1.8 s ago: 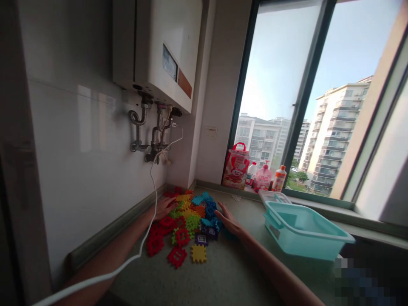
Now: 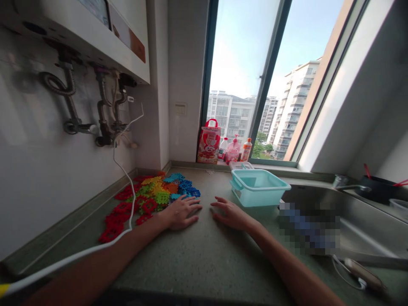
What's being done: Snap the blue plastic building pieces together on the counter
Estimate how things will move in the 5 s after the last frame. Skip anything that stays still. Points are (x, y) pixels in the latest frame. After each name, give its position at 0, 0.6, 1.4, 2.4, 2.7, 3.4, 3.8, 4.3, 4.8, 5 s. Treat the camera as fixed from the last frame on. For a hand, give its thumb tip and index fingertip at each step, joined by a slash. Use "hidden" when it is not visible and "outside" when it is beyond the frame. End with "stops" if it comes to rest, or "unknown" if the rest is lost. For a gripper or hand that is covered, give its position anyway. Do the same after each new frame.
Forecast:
blue plastic building piece: hidden hidden hidden hidden hidden hidden (208, 201) (215, 207) stops
blue plastic building piece: hidden hidden hidden hidden hidden (200, 201) (204, 211) stops
blue plastic building piece: hidden hidden hidden hidden hidden (201, 210) (202, 223) stops
left hand: (198, 218)/(204, 208) (187, 205)/(191, 207) (184, 203)/(185, 201) (201, 192)/(193, 182) (198, 199)/(200, 192) (201, 209)/(203, 197) (195, 203)/(205, 198) (198, 206)/(196, 202) (191, 197)/(194, 193) (190, 203)/(192, 199)
right hand: (215, 214)/(209, 204) (247, 190)/(241, 179) (216, 210)/(211, 204) (244, 183)/(246, 181) (228, 194)/(222, 188) (214, 212)/(206, 194) (214, 209)/(207, 195) (220, 212)/(211, 207) stops

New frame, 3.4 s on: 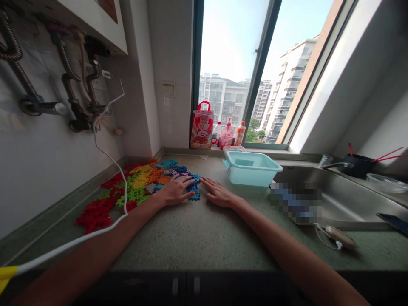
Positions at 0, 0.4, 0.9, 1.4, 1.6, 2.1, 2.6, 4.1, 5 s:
blue plastic building piece: hidden (201, 185) (209, 190) (209, 191) (210, 191) (211, 187) (201, 190) (200, 191) hidden
blue plastic building piece: (192, 185) (196, 195) (196, 195) (196, 195) (196, 195) (196, 195) (196, 195) hidden (187, 191)
blue plastic building piece: (194, 195) (195, 207) stops
left hand: (195, 193)/(197, 182) (189, 189)/(198, 183) (192, 191)/(190, 188) (184, 183)/(187, 179) (183, 188)/(185, 185) (188, 189)/(188, 179) (191, 198)/(195, 189) (194, 198)/(198, 176) (193, 202)/(195, 188)
right hand: (208, 196)/(200, 179) (208, 193)/(201, 180) (213, 195)/(205, 191) (212, 194)/(206, 189) (213, 194)/(205, 190) (213, 191)/(208, 185) (203, 194)/(199, 187) (202, 200)/(198, 191) unknown

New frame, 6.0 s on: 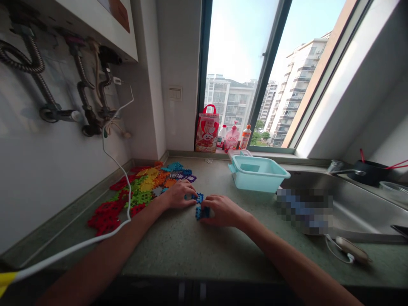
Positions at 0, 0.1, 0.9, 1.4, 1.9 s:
blue plastic building piece: (198, 198) (199, 198) (201, 199) (212, 191) (250, 152)
blue plastic building piece: (202, 212) (205, 211) (203, 199) (213, 192) (250, 154)
left hand: (197, 203)/(198, 199) (197, 203)/(199, 197) (173, 192)/(166, 189) (189, 190)/(187, 183) (190, 188)/(186, 183)
right hand: (204, 221)/(202, 212) (208, 216)/(203, 208) (203, 206)/(200, 199) (215, 195)/(212, 188) (249, 157)/(250, 154)

